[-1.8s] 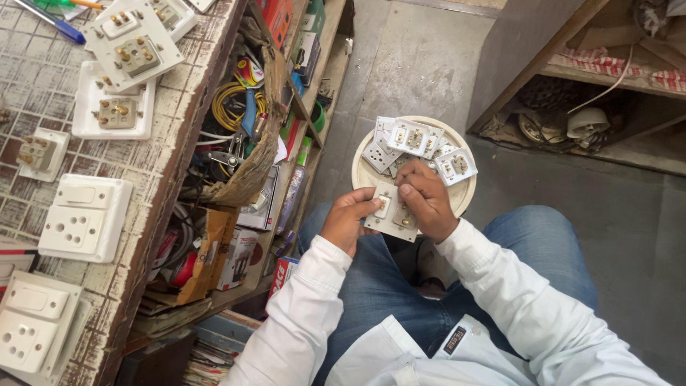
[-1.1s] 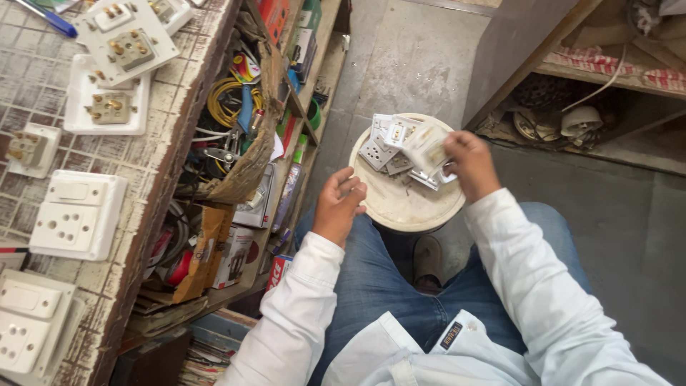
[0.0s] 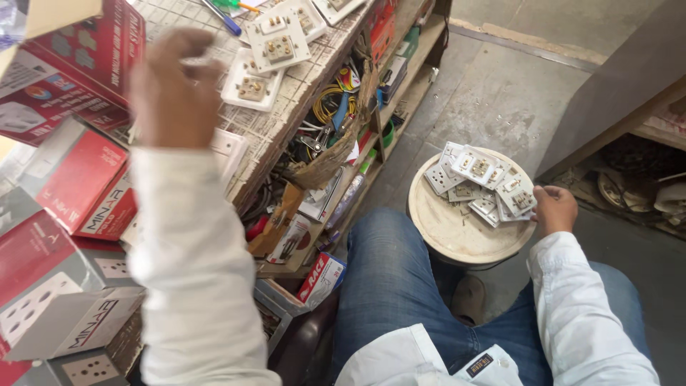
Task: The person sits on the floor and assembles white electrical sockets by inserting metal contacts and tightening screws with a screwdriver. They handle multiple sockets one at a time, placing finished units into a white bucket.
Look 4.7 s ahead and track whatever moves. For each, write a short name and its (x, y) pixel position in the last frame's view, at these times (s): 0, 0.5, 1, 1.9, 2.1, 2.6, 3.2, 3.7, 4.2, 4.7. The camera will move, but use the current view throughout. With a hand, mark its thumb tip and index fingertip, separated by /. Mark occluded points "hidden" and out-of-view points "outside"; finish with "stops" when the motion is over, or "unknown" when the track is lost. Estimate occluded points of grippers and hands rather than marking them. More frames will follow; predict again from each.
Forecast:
white faceplate with two cutouts: (177, 232) (177, 232) (177, 232) (177, 232) (177, 232) (178, 212) (340, 237) (429, 208) hidden hidden
white plate with rocker switch and socket: hidden hidden hidden (176, 162) (174, 122) (173, 142) stops
white square socket box with brass terminals: (252, 83) (252, 83) (252, 83) (252, 83) (252, 83) (252, 83) (252, 83) (252, 83) (252, 83) (208, 44)
white switch-socket plate with brass terminals: (278, 42) (281, 34) (257, 31) stops
left hand: (218, 60)/(212, 35) (283, 95)/(262, 38) (210, 53)/(186, 22) (187, 182)/(184, 164) (188, 134)/(175, 114) (219, 259)/(182, 253) (316, 220)/(310, 211) (429, 228)/(400, 193) (400, 185)/(395, 170) (399, 191)/(399, 169)
right hand: (536, 189)/(543, 189) (535, 191)/(541, 189) (539, 192)/(545, 189) (548, 180)/(554, 177) (547, 182)/(552, 179) (545, 184)/(550, 180) (533, 182)/(534, 175) (442, 191)/(438, 181) (203, 174)/(181, 127) (228, 82)/(206, 60)

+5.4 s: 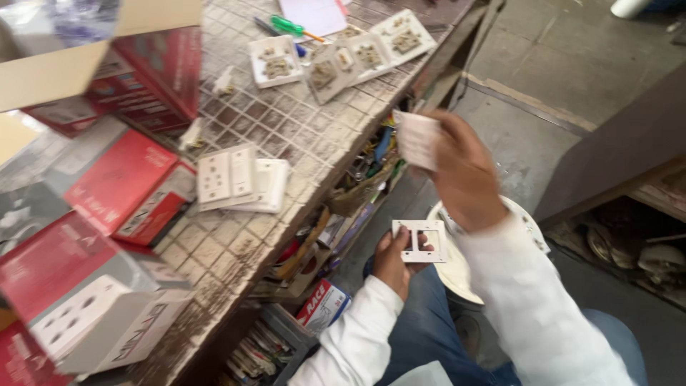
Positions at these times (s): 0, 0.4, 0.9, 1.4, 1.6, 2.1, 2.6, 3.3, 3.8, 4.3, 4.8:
white faceplate with two cutouts: (419, 241) (442, 245) (468, 265) (456, 266) (461, 269) (461, 271) (445, 237) (447, 243) (452, 249) (452, 265) (439, 244)
small white five-pin socket module: (418, 139) (510, 262) (513, 269) (485, 267) (480, 263) (476, 267) (465, 234) (465, 240) (471, 249) (468, 267) (457, 240)
left hand: (402, 229)/(412, 228) (426, 231)/(441, 232) (464, 265)/(462, 243) (457, 264)/(463, 245) (463, 261)/(470, 247) (470, 262)/(466, 247) (453, 232)/(448, 221) (453, 236)/(451, 223) (460, 247)/(460, 232) (461, 255)/(458, 245) (446, 228)/(442, 226)
right hand: (440, 140)/(425, 119) (510, 264)/(504, 246) (517, 266)/(510, 249) (488, 272)/(488, 257) (484, 266)/(488, 259) (478, 269)/(487, 263) (482, 263)/(482, 263) (498, 234)/(496, 231) (475, 242)/(473, 238) (473, 250)/(477, 239) (466, 260)/(465, 257)

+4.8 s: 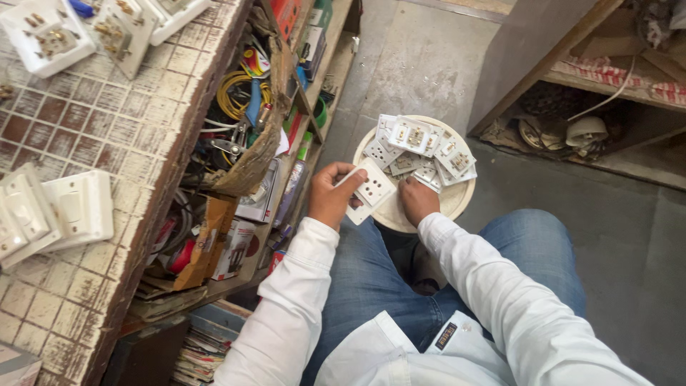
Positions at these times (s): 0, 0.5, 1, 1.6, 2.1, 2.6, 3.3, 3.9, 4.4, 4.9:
white faceplate with two cutouts: (363, 191) (369, 192) (375, 192) (384, 187) (402, 192) (402, 189) (368, 154) (380, 160) (408, 197) (396, 193)
small white five-pin socket module: (373, 184) (377, 184) (384, 185) (391, 185) (411, 190) (408, 185) (377, 147) (388, 154) (414, 191) (401, 187)
left hand: (362, 173)/(360, 172) (366, 176)/(366, 173) (376, 175)/(375, 172) (386, 175)/(388, 171) (405, 186)/(399, 166) (407, 217)/(405, 177) (368, 160)/(369, 150) (376, 164)/(378, 154) (380, 181)/(399, 175) (370, 173)/(394, 174)
right hand: (406, 193)/(406, 191) (410, 176)/(411, 169) (402, 195)/(401, 191) (399, 201)/(411, 188) (423, 206)/(430, 190) (423, 195)/(426, 179) (405, 190)/(400, 182) (407, 195)/(397, 183) (400, 192)/(396, 189) (402, 180)/(391, 177)

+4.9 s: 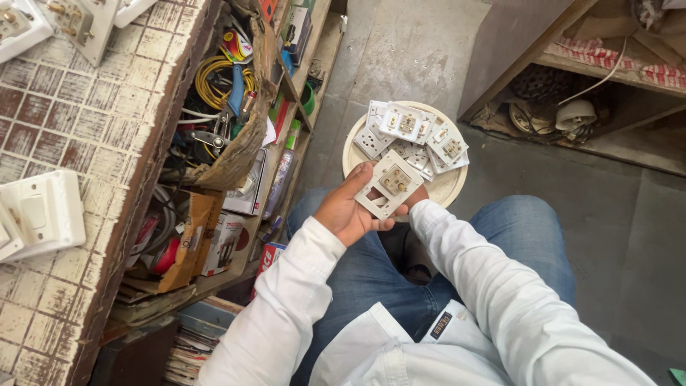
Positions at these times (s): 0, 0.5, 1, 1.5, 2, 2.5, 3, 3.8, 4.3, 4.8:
small white five-pin socket module: (394, 179) (385, 166) (396, 171) (389, 170) (391, 170) (391, 170) (388, 170) (393, 178) (393, 188) (392, 192)
left hand: (363, 166)/(387, 166) (350, 157)/(376, 154) (363, 166)/(379, 160) (348, 162)/(390, 159) (349, 162)/(389, 159) (349, 163)/(388, 158) (348, 162)/(379, 153) (359, 167)/(380, 166) (368, 172)/(384, 173) (369, 173)/(386, 178)
right hand: (394, 171)/(383, 169) (413, 177)/(414, 171) (410, 180)/(414, 177) (413, 193)/(414, 177) (411, 193)/(415, 181) (409, 192)/(414, 187) (408, 189)/(413, 178) (388, 173)/(384, 172) (395, 180)/(398, 169) (394, 187)/(391, 178)

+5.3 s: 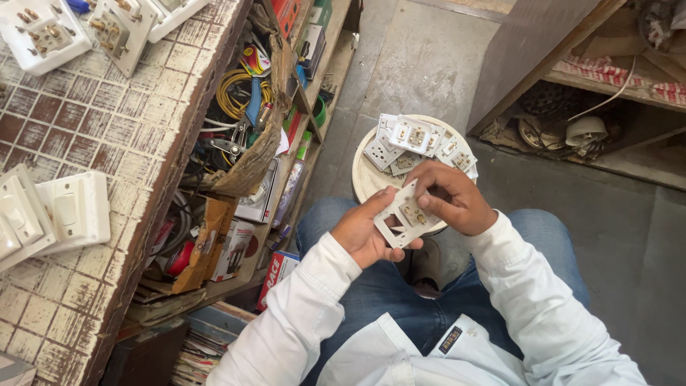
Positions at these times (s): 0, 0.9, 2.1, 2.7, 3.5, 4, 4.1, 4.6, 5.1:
white faceplate with two cutouts: (405, 216) (408, 218) (401, 187) (400, 187) (400, 186) (402, 189) (405, 190) (375, 173) (377, 171)
small white five-pin socket module: (414, 212) (414, 215) (403, 180) (407, 178) (412, 176) (411, 177) (415, 179) (386, 167) (387, 166)
small white rocker switch module: hidden hidden outside outside (413, 198) (387, 193) (392, 196) (361, 177) (362, 175)
left hand: (383, 186)/(408, 193) (385, 189)/(406, 195) (403, 209)/(372, 154) (412, 164)/(406, 146) (373, 174)/(389, 167) (369, 181)/(388, 170) (373, 182)/(391, 171) (361, 175)/(361, 163) (361, 171)/(363, 160)
right hand: (420, 202)/(414, 199) (419, 206)/(417, 201) (425, 182)/(424, 169) (44, 87)/outside (413, 201)/(407, 186) (401, 224)/(388, 201) (404, 218)/(388, 196) (429, 173)/(429, 169) (394, 199)/(390, 186)

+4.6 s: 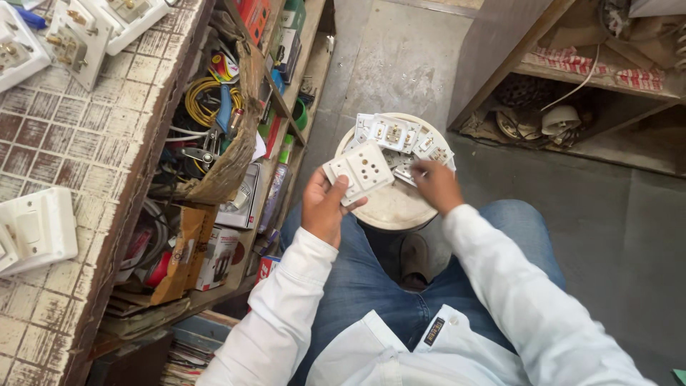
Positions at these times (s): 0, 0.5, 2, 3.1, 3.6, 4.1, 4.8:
white faceplate with two cutouts: (358, 174) (359, 172) (375, 196) (358, 179) (359, 164) stops
small white five-pin socket module: (369, 167) (370, 166) hidden (369, 176) (364, 155) (364, 153) (370, 155)
small white rocker switch module: (344, 179) (344, 177) (369, 193) (346, 183) (354, 176) stops
left hand: (343, 177)/(344, 164) (344, 173)/(345, 161) (378, 195)/(377, 178) (348, 175)/(345, 167) (337, 175)/(336, 168) (338, 173)/(335, 168) (346, 175)/(337, 172)
right hand: (413, 170)/(413, 166) (381, 197)/(376, 185) (381, 189)/(379, 182) (400, 174)/(398, 174) (392, 197)/(391, 194) (383, 182)/(385, 176) (370, 193)/(373, 185)

